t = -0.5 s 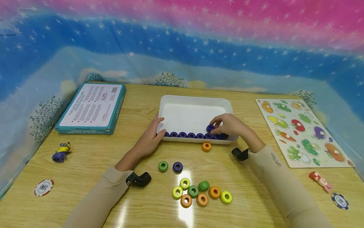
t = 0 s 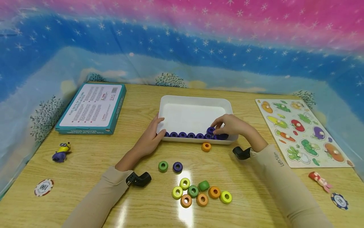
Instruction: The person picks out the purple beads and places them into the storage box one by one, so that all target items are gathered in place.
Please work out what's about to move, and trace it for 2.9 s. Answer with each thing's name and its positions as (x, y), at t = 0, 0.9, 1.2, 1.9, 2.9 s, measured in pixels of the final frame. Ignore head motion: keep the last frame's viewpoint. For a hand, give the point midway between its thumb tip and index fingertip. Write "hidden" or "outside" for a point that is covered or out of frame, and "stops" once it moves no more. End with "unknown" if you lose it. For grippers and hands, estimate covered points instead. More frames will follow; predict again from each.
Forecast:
purple ring bead: (177, 167) (177, 167) (177, 167) (184, 156) (195, 127)
right hand: (213, 130) (193, 154) (182, 166) (186, 157) (194, 128)

